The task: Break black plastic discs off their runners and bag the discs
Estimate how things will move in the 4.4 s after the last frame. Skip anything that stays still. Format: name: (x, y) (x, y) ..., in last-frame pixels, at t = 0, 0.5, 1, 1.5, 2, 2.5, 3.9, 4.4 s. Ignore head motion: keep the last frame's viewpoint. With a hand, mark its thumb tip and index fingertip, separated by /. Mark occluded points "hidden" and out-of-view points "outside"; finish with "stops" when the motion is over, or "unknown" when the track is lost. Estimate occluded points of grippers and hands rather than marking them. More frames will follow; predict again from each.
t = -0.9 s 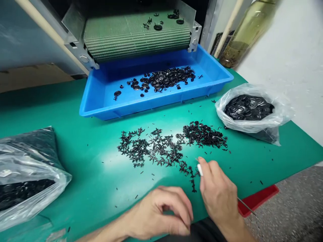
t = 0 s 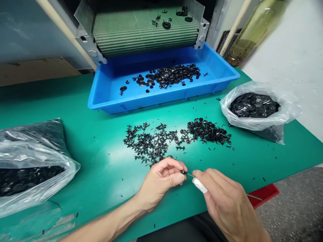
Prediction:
thin metal rod tool: (251, 196) (250, 196) (256, 192) (190, 161) (220, 151) hidden (242, 185) hidden
small black plastic disc: (184, 173) (184, 177) (184, 176) (189, 184) hidden hidden hidden hidden
left hand: (184, 177)/(181, 171) (187, 182)/(184, 175) (188, 182)/(186, 176) (190, 186)/(186, 181) (200, 215)/(204, 217) (182, 170)/(185, 176) (177, 163)/(181, 164) (174, 160)/(174, 161)
right hand: (209, 182)/(193, 177) (208, 185)/(192, 180) (204, 186)/(193, 178) (201, 173)/(190, 167) (183, 140)/(180, 143) (178, 141)/(174, 140) (197, 172)/(185, 167) (186, 170)/(177, 169)

